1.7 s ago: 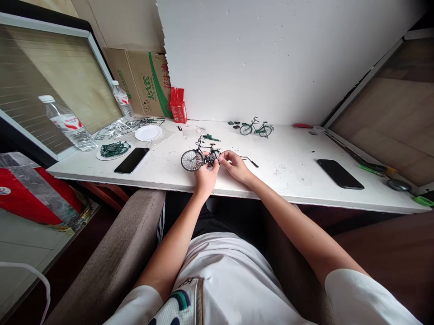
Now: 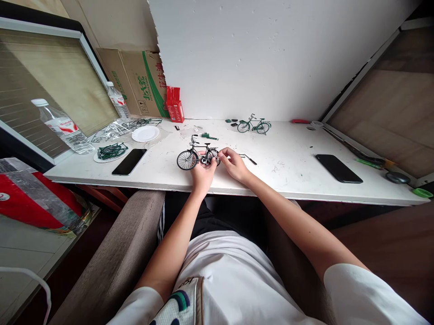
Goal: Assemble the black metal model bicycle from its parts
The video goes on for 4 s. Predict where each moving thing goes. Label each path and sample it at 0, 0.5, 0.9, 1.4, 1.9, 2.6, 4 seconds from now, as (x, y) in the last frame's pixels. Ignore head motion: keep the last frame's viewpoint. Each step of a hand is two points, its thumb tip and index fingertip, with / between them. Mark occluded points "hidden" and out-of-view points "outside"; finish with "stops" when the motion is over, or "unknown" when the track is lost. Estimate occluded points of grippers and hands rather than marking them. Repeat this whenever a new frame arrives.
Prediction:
right hand: (219, 154)/(219, 157) (217, 159)/(215, 158) (217, 159)/(216, 159) (218, 159)/(215, 159) (226, 160)/(218, 159) (229, 161)/(218, 159) (218, 158)/(221, 161)

